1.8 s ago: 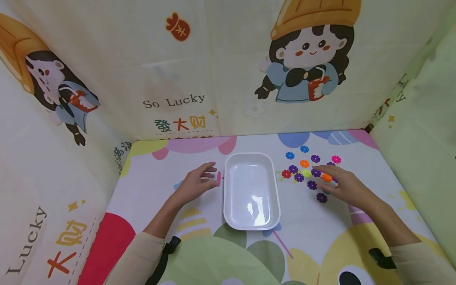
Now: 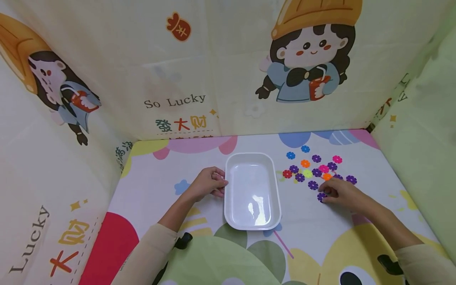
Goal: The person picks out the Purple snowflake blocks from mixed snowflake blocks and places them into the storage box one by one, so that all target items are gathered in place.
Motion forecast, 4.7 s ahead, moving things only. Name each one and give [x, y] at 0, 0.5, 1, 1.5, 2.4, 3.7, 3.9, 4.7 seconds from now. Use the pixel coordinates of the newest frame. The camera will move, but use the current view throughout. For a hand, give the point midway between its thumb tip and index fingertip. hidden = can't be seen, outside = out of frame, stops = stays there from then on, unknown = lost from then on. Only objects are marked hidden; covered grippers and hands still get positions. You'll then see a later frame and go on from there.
purple snowflake block: [322, 197] [322, 197] [323, 196] [323, 197] [319, 198] [273, 186] [266, 189] [244, 199]
right hand: [323, 199] [322, 200] [322, 200] [323, 201] [323, 200] [274, 188] [266, 190] [244, 200]

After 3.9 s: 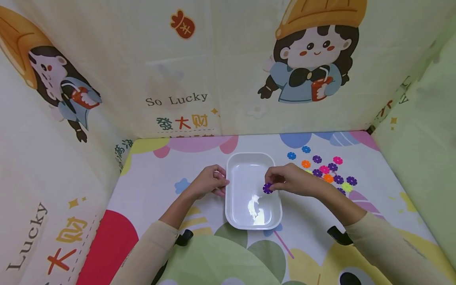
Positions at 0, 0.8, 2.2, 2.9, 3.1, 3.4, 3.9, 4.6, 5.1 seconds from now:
purple snowflake block: [268, 188] [246, 199] [240, 213] stops
right hand: [268, 190] [245, 200] [239, 214] [238, 214] [238, 215] [238, 215] [243, 209] [269, 193] [296, 183]

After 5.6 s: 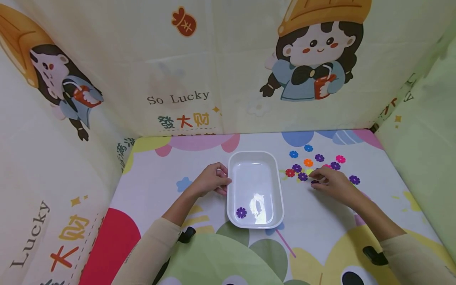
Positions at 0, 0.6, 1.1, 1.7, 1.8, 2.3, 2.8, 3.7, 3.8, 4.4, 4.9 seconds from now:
purple snowflake block: [315, 183] [315, 183] [315, 184] [314, 183] [315, 183] [313, 182] [301, 177] [261, 176] [259, 178] [250, 185] [243, 192]
right hand: [313, 183] [315, 184] [315, 185] [315, 186] [315, 186] [315, 184] [302, 178] [261, 178] [258, 179] [248, 187] [242, 192]

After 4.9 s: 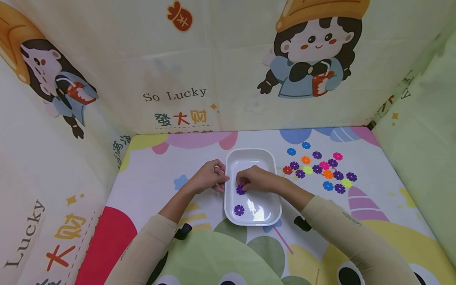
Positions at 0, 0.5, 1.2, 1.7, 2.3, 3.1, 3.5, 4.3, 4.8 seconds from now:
right hand: [239, 190] [238, 193] [238, 194] [238, 194] [239, 194] [260, 182] [287, 173] [302, 173] [301, 173]

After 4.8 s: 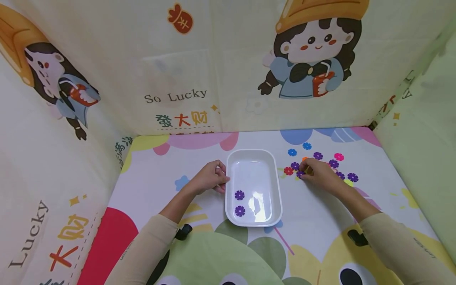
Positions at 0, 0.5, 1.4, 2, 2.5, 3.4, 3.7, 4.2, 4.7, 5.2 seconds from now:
purple snowflake block: [301, 174] [301, 174] [301, 174] [293, 167] [278, 163] [250, 170] [248, 172] [242, 176] [240, 180] [239, 181]
right hand: [302, 174] [302, 176] [302, 175] [294, 168] [278, 164] [249, 171] [246, 173] [241, 175] [238, 180] [237, 181]

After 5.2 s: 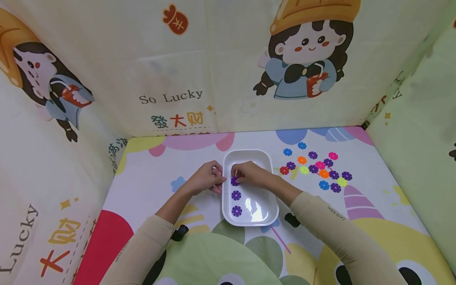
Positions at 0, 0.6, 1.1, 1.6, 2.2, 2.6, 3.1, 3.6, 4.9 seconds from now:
right hand: [233, 181] [233, 182] [233, 182] [234, 181] [242, 175] [258, 169] [279, 164] [291, 163] [291, 166]

